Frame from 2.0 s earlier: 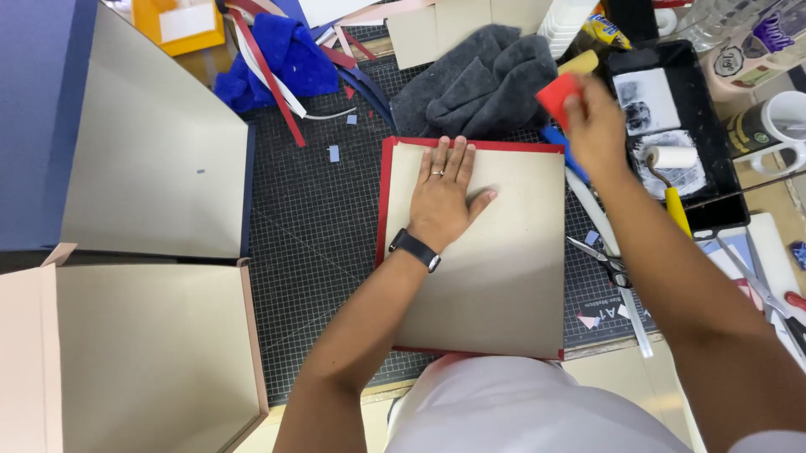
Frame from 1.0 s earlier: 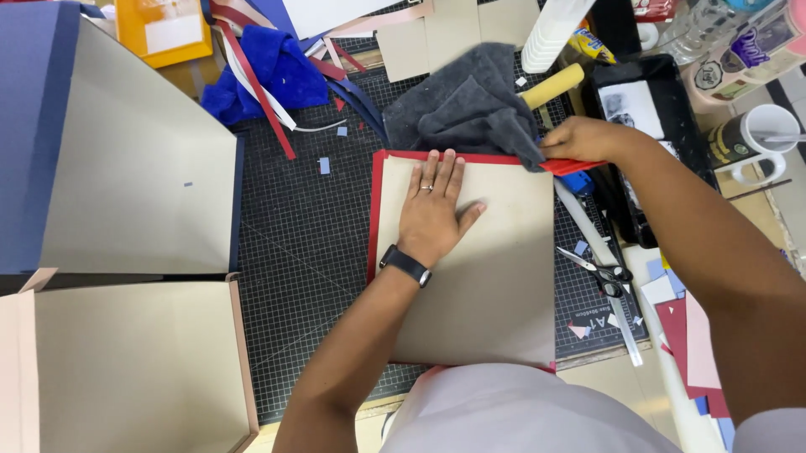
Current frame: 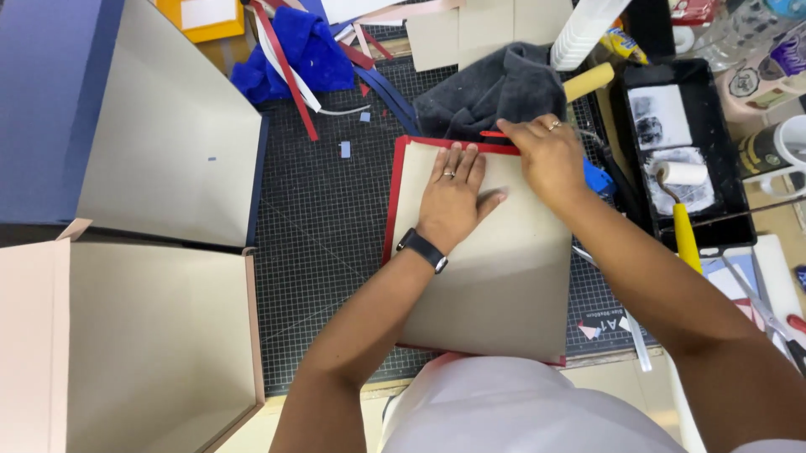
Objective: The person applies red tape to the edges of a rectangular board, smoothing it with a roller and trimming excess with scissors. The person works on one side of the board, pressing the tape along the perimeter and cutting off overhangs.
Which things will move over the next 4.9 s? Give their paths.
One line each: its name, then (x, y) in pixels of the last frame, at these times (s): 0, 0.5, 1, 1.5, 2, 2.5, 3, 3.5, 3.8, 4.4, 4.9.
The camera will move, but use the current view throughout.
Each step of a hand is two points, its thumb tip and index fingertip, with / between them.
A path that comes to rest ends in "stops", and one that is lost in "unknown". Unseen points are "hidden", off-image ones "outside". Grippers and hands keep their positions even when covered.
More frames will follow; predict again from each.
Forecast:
red plastic scraper: (501, 135) (493, 155) (478, 150) (463, 143) (450, 147) (431, 154) (419, 149) (413, 143) (417, 147) (520, 98) (446, 179)
dark gray cloth: (494, 93) (494, 93) (494, 93) (494, 93) (494, 93) (494, 93) (494, 93) (494, 93) (494, 93) (478, 97) (448, 90)
left hand: (506, 198)/(484, 155) (496, 197)/(469, 116) (486, 200)/(459, 150) (478, 191)/(443, 141) (469, 197)/(437, 154) (465, 226)/(442, 183) (465, 229)/(443, 188) (465, 231)/(443, 190) (465, 230)/(443, 188) (460, 233)/(440, 192) (462, 235)/(442, 199)
right hand: (518, 137)/(499, 126) (512, 167)/(492, 150) (497, 163)/(476, 147) (486, 145)/(464, 137) (470, 160)/(451, 145) (447, 170)/(429, 152) (438, 159)/(421, 149) (429, 159)/(412, 138) (437, 156)/(431, 156) (520, 66)/(583, 24) (416, 146)/(408, 137)

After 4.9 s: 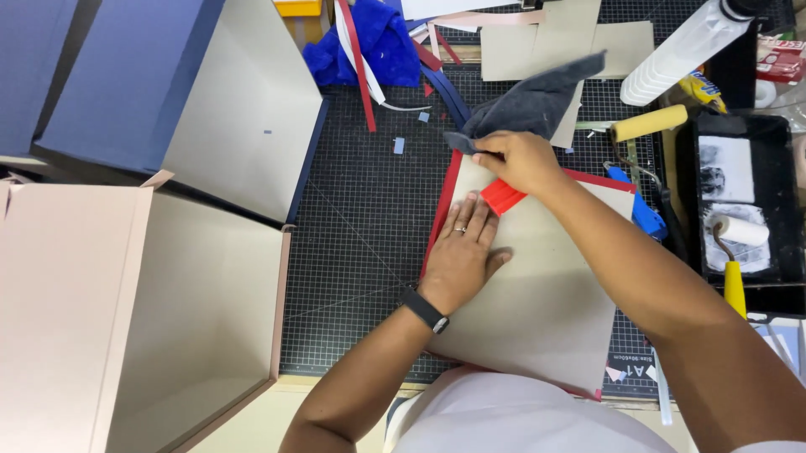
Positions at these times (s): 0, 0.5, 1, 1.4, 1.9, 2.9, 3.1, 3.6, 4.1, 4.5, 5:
beige board with red edging: (529, 273) (529, 273) (530, 272) (516, 255) (436, 255) (433, 251) (434, 252) (435, 251) (433, 255) stops
red plastic scraper: (502, 195) (506, 205) (601, 164) (610, 195) (591, 309) (555, 232) (562, 310) (561, 344) (592, 235) (672, 234) (655, 218)
dark gray cloth: (523, 107) (516, 114) (532, 115) (539, 112) (560, 164) (559, 145) (553, 174) (559, 204) (560, 177) (576, 183) (583, 178)
left hand: (512, 254)/(496, 214) (514, 258)/(496, 216) (466, 249)/(447, 203) (436, 199)/(436, 164) (485, 175)/(493, 149) (509, 181)/(513, 153) (510, 179)/(514, 151) (512, 180)/(515, 152) (512, 181)/(517, 151) (636, 216)/(629, 191) (636, 233)/(624, 197)
right hand: (479, 157)/(472, 147) (483, 163)/(473, 164) (583, 116)/(591, 120) (579, 163)/(586, 160) (561, 265)/(556, 273) (527, 194)/(544, 189) (529, 269)/(541, 260) (529, 303)/(547, 295) (581, 185)/(587, 188) (734, 204)/(681, 209) (662, 221)/(686, 200)

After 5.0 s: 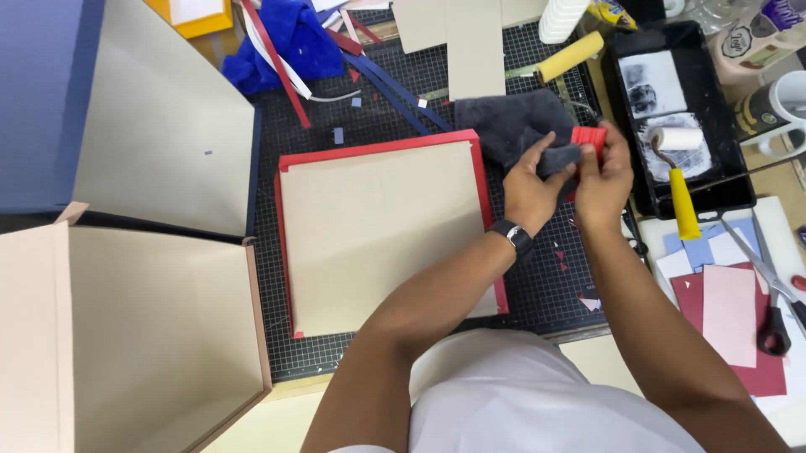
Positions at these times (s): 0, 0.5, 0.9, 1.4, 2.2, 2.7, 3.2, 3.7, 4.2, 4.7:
red plastic scraper: (587, 146) (547, 194) (544, 207) (490, 211) (485, 214) (489, 210) (490, 249) (491, 217) (479, 179) (473, 156)
dark gray cloth: (516, 126) (532, 113) (512, 74) (484, 98) stops
left hand: (572, 165)/(554, 133) (560, 106)/(533, 76) (489, 64)/outside (455, 176)/(455, 160) stops
right hand: (593, 147)/(609, 121) (546, 179)/(556, 155) (547, 204)/(546, 187) (502, 213)/(485, 191) (496, 219)/(480, 193) (499, 213)/(486, 184) (502, 256)/(486, 230) (503, 221)/(486, 192) (489, 182)/(475, 154) (488, 157)/(469, 129)

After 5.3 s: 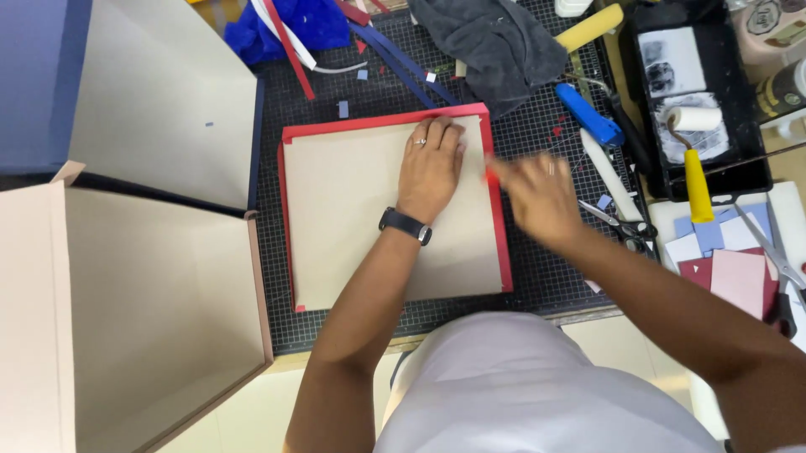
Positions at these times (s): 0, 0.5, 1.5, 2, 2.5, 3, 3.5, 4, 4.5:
red plastic scraper: (492, 177) (483, 108) (503, 275) (504, 281) (512, 281) (482, 110) (491, 223) (495, 234) (500, 157)
right hand: (507, 183)/(488, 159) (491, 111)/(477, 85) (525, 277)/(494, 258) (529, 285)/(496, 262) (531, 284)/(508, 264) (491, 116)/(478, 87) (516, 225)/(486, 209) (518, 242)/(490, 215) (506, 165)/(500, 135)

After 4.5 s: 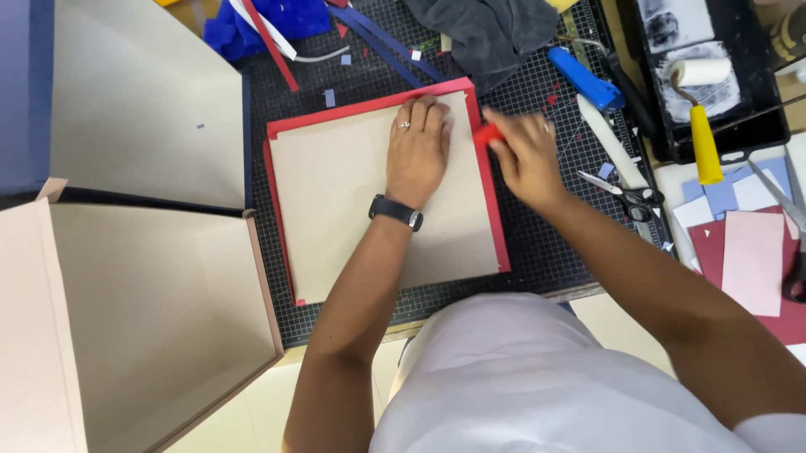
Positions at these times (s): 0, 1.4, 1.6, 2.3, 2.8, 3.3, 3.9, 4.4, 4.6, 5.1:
beige board with red edging: (384, 190) (382, 189) (381, 189) (382, 201) (368, 184) (398, 170) (404, 179) stops
red plastic scraper: (487, 135) (528, 246) (488, 224) (419, 83) (403, 100) (487, 260) (555, 171) (480, 56) (475, 38) (473, 51)
left hand: (450, 126)/(446, 111) (446, 122)/(446, 113) (446, 123)/(445, 110) (350, 314)/(292, 310) (320, 266)/(277, 258) (356, 88)/(313, 60) (466, 90)/(443, 57) stops
right hand: (494, 142)/(485, 111) (529, 257)/(527, 223) (531, 222)/(483, 215) (410, 113)/(400, 58) (396, 135)/(397, 93) (460, 260)/(463, 230) (549, 172)/(557, 136) (482, 58)/(481, 47) (476, 44)/(474, 31) (481, 57)/(475, 45)

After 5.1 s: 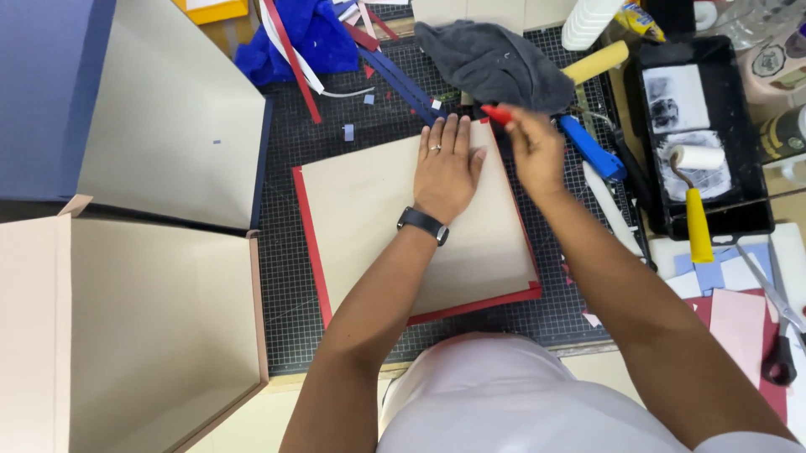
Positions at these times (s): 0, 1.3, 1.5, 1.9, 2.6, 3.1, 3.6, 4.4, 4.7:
red plastic scraper: (499, 115) (573, 270) stops
small white roller with yellow handle: (693, 189) (702, 187) (710, 172) (717, 194) (610, 226) (540, 178) (535, 154) (529, 137) (535, 125)
left hand: (484, 152)/(466, 119) (546, 222)/(529, 167) (546, 224)/(530, 168) (544, 228)/(532, 172) (531, 170)/(522, 124) (517, 86)/(512, 90) (493, 63)/(506, 87) (483, 58)/(489, 75) (484, 59)/(491, 72)
right hand: (505, 121)/(502, 111) (681, 215)/(718, 187) (716, 189)/(722, 173) (730, 204)/(726, 198) (629, 264)/(623, 228) (550, 210)/(550, 181) (549, 183)/(547, 157) (545, 164)/(541, 138) (548, 156)/(550, 127)

